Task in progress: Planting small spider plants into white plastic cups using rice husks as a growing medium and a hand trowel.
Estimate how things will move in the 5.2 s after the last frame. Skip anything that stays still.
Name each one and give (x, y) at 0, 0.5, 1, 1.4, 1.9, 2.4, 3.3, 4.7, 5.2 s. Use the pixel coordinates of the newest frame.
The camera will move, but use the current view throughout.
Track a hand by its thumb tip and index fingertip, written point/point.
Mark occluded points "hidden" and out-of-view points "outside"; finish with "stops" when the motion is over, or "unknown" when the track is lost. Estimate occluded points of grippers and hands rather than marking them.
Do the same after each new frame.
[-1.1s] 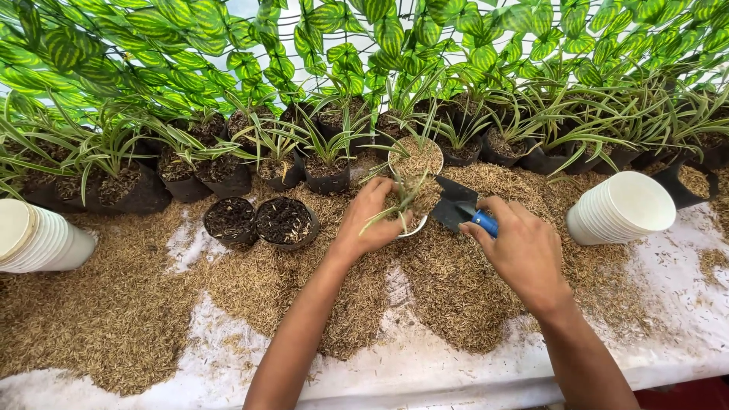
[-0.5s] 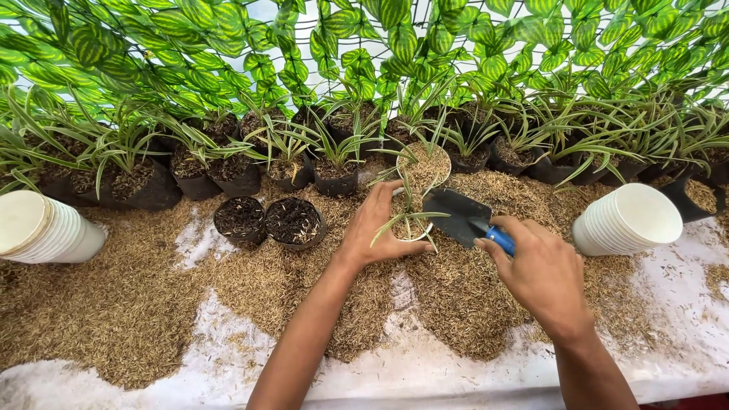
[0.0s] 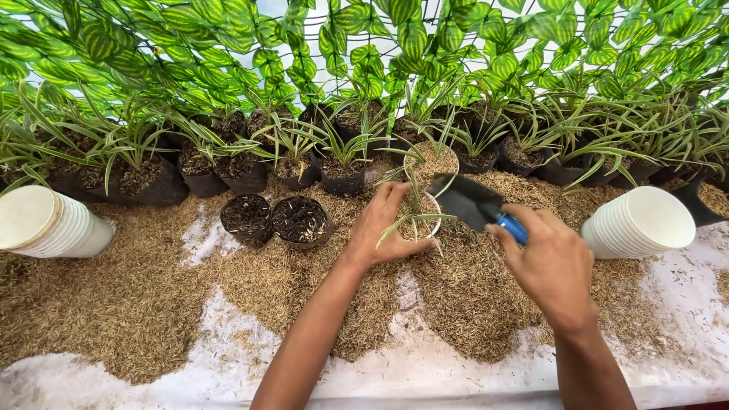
hand trowel with blue handle: (478, 207) (475, 189) (471, 188) (468, 187) (473, 180) (486, 219) (471, 228) (528, 110) (479, 170)
left hand: (434, 250)/(415, 187) (434, 245)/(415, 202) (422, 247)/(405, 194) (422, 245)/(405, 189) (423, 245)/(404, 191) (429, 240)/(412, 199) (433, 248)/(399, 208) (426, 239)/(422, 201) (428, 248)/(412, 189)
right hand: (497, 232)/(504, 214) (494, 212)/(500, 187) (492, 204)/(495, 187) (490, 203)/(493, 184) (492, 199)/(494, 182) (510, 240)/(513, 215) (490, 243)/(489, 216) (498, 166)/(504, 116) (463, 177)/(469, 166)

